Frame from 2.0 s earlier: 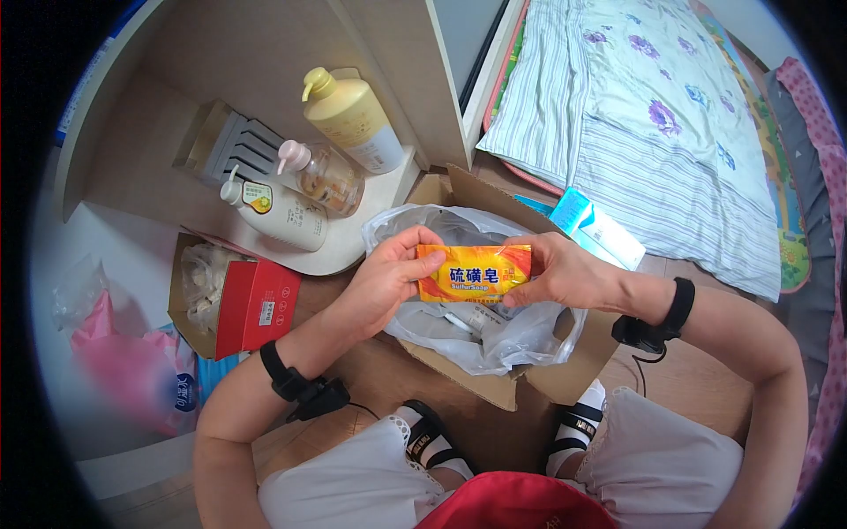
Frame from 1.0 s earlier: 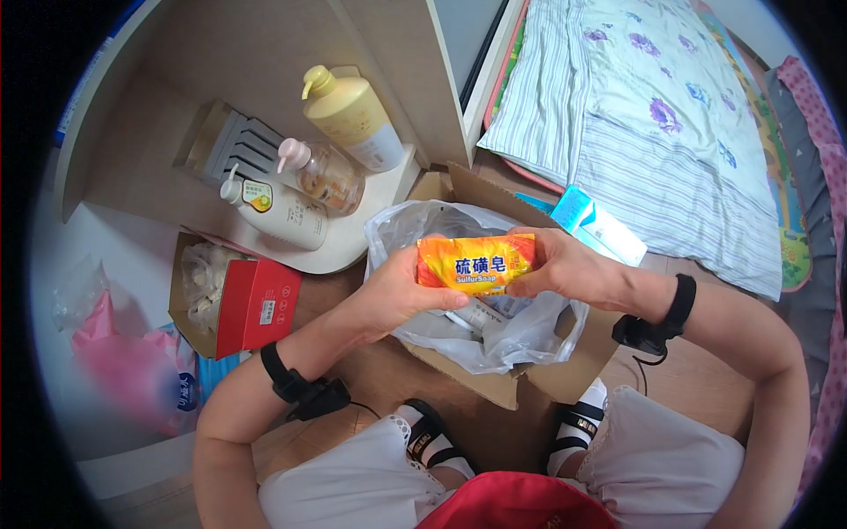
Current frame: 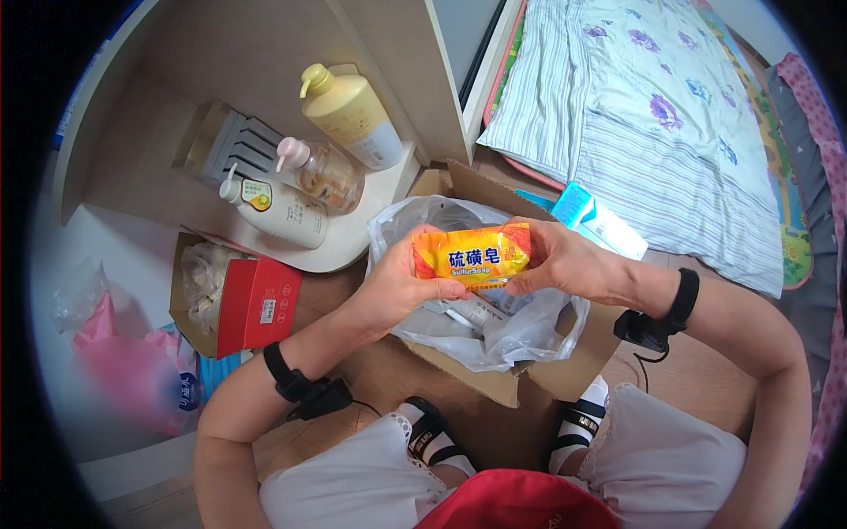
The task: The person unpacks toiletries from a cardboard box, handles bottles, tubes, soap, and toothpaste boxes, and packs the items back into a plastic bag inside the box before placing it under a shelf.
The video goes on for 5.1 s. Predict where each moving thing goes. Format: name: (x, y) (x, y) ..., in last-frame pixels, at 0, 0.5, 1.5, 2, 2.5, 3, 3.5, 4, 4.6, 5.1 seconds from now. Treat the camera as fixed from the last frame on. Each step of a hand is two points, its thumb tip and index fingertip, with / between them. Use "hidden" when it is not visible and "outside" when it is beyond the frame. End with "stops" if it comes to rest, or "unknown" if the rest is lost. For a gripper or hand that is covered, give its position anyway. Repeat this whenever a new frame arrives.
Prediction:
right hand: (508, 294)/(486, 247) (500, 271)/(490, 245) (510, 309)/(478, 243) (512, 307)/(481, 248) (508, 298)/(480, 245) (508, 298)/(481, 248) (512, 293)/(488, 261) (509, 294)/(488, 260) (514, 301)/(491, 259) (514, 301)/(490, 257)

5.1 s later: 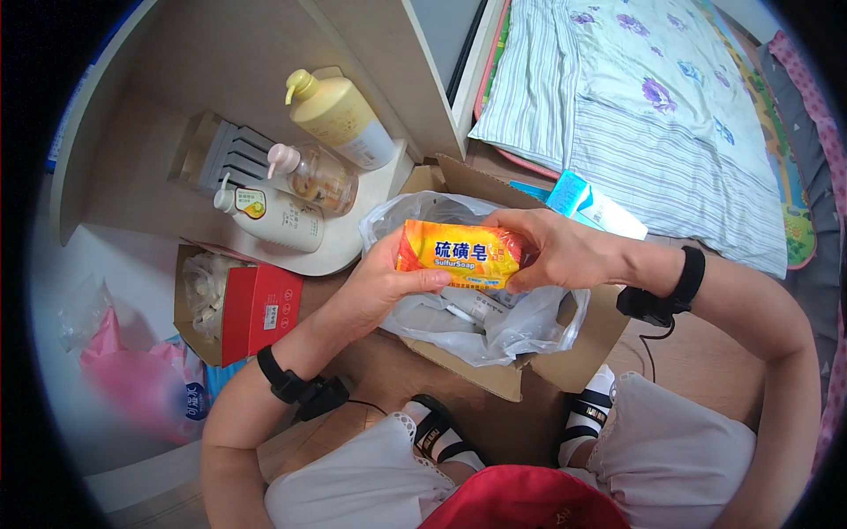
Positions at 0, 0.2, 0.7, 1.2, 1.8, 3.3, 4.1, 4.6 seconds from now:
yellow-orange sulfur soap packet: (459, 254) (459, 254) (460, 256) (461, 258) (489, 249) (520, 254) stops
white plastic bag: (479, 324) (479, 324) (479, 324) (479, 324) (467, 290) (462, 254) (489, 252) (513, 249)
left hand: (447, 277)/(447, 237) (449, 275)/(449, 239) (449, 273)/(448, 240) (451, 277)/(451, 241) (391, 251)/(380, 199) (361, 187)/(374, 177) (395, 195)/(428, 180) (454, 274)/(477, 231)
right hand: (510, 293)/(483, 250) (511, 293)/(484, 251) (509, 298)/(482, 254) (498, 291)/(483, 262) (518, 270)/(519, 242) (578, 336)/(580, 327) (573, 285)/(556, 254) (511, 278)/(502, 270)

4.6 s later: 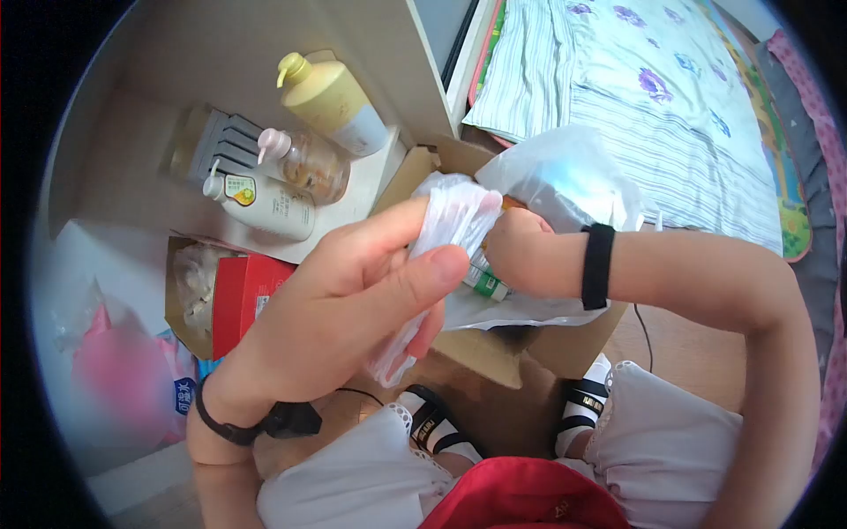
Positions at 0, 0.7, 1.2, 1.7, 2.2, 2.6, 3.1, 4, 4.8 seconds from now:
white plastic bag: (516, 225) (521, 233) (453, 242) (416, 234) (402, 227) (412, 240) stops
white and green hand cream tube: hidden hidden (525, 239) (470, 249) (464, 256) (465, 259) (468, 259) (470, 263) (472, 270)
white and green hand cream tube: (484, 282) (517, 240) (539, 213) (499, 221) (507, 230) (503, 238) (517, 237) (517, 244) (518, 249)
small white tube cap: hidden hidden (579, 305) (507, 332) (500, 342) (500, 346) (499, 343) (500, 343) (508, 355)
left hand: (455, 249)/(476, 209) (450, 232)/(454, 189) (405, 184)/(426, 165) (429, 208)/(440, 210) (413, 197)/(436, 210) (413, 200)/(436, 213) (416, 201)/(437, 214) stops
right hand: (507, 264)/(497, 255) (479, 291)/(479, 257) (577, 246)/(501, 249) (550, 260)/(454, 254) (543, 275)/(451, 245) (532, 286)/(454, 252) (535, 279)/(454, 269) (531, 291)/(454, 280) (524, 282)/(452, 293)

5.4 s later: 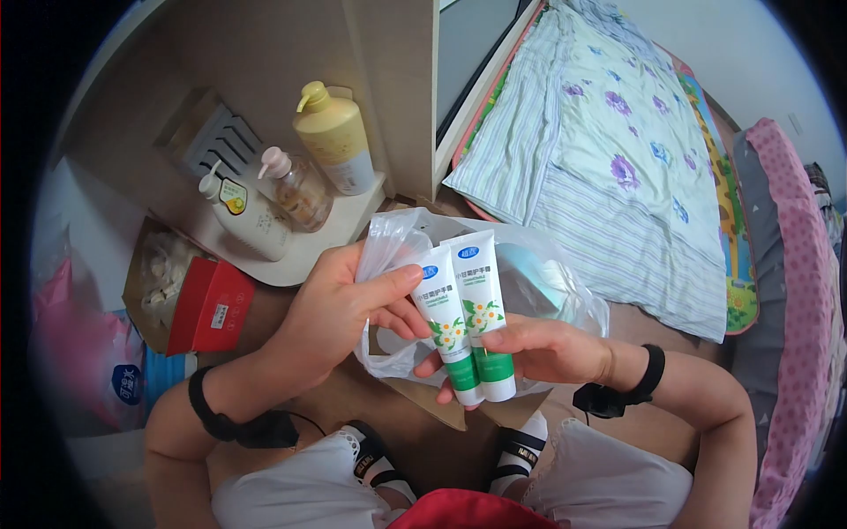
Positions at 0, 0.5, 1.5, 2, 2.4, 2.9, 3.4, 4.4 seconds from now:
white plastic bag: (510, 284) (475, 315) (476, 368) stops
white and green hand cream tube: (446, 325) (446, 293) (447, 312) (446, 329) (434, 314) (435, 314) (427, 325) (441, 494)
white and green hand cream tube: (482, 313) (485, 280) (476, 339) stops
small white tube cap: (468, 394) (480, 364) (505, 292) (489, 287) (478, 283) (477, 293) (463, 298) (493, 273)
left hand: (416, 267)/(423, 275) (411, 271)/(418, 262) (453, 337)/(436, 294) (457, 356)/(467, 296) (447, 351)/(450, 290) (446, 349)/(459, 301) (454, 373)/(475, 321) (478, 511)/(474, 488)
right hand: (482, 335)/(426, 337) (482, 326)/(467, 305) (486, 282)/(509, 260) (472, 279)/(529, 305) (469, 352)/(479, 231) (495, 328)/(474, 257) (510, 318)/(460, 282) (536, 255)/(464, 248)

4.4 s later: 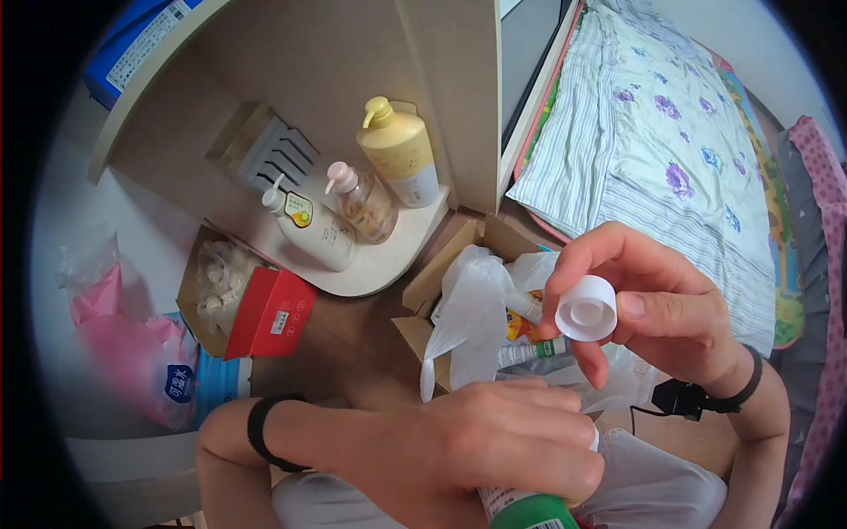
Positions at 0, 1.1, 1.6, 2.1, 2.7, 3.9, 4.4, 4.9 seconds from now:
white and green hand cream tube: (523, 505) (508, 351) (517, 347) (528, 335) (522, 326) (524, 330) (549, 352) (580, 375)
small white tube cap: (586, 309) (587, 335) (568, 323) (581, 312) (567, 300) (559, 321) hidden hidden
left hand: (554, 520)/(551, 499) (540, 398)/(547, 351) (547, 395)/(540, 365) (536, 368)/(543, 317) (540, 359)/(533, 308) (495, 352)/(499, 312) (503, 342)/(508, 328) (532, 400)/(564, 332)
right hand: (627, 298)/(557, 282) (608, 354)/(567, 310) (595, 331)/(565, 302) (574, 336)/(611, 316) (589, 313)/(572, 278) (560, 315)/(568, 327) (557, 360)/(560, 350) (625, 381)/(638, 363)

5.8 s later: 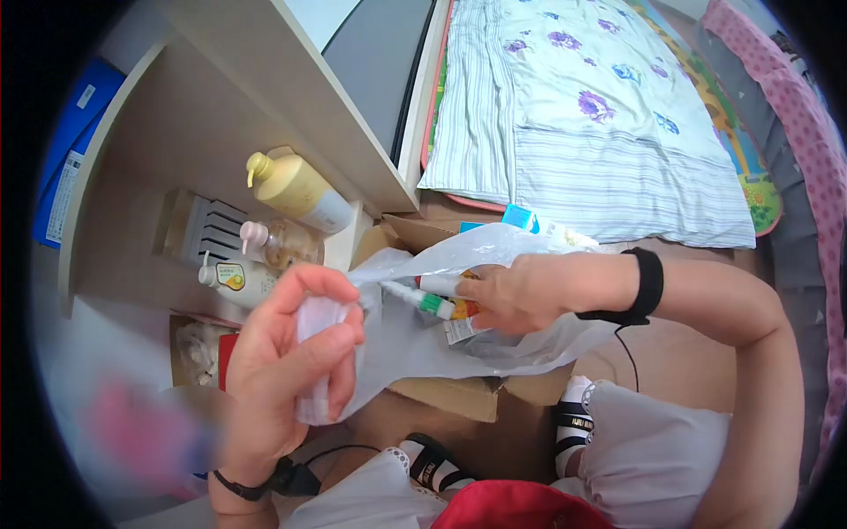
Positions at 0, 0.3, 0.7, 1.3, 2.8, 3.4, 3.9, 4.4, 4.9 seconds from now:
white plastic bag: (430, 331) (400, 315) (347, 257) (416, 331) (476, 330) (454, 372) stops
white and green hand cream tube: (466, 328) (485, 324) (485, 324) (485, 324) hidden hidden hidden hidden hidden
teal toothpaste twin-pack box: (543, 227) (543, 227) (543, 227) (543, 227) (521, 243) (462, 177) (459, 193) (434, 183) (404, 203)
left hand: (348, 332)/(347, 296) (250, 286)/(259, 241) (92, 265)/(102, 204) (240, 243)/(254, 205) (430, 321)/(426, 279) (405, 234)/(408, 211) (383, 257)/(392, 242) (334, 247)/(351, 195) (352, 291)/(359, 213)
right hand: (477, 324)/(483, 306) (516, 324)/(512, 296) (471, 283)/(547, 240) (505, 451)/(527, 409) (549, 284)/(539, 217) (534, 121)/(471, 166) (536, 136)/(465, 182) (436, 223)/(430, 168) (424, 278)/(415, 172)

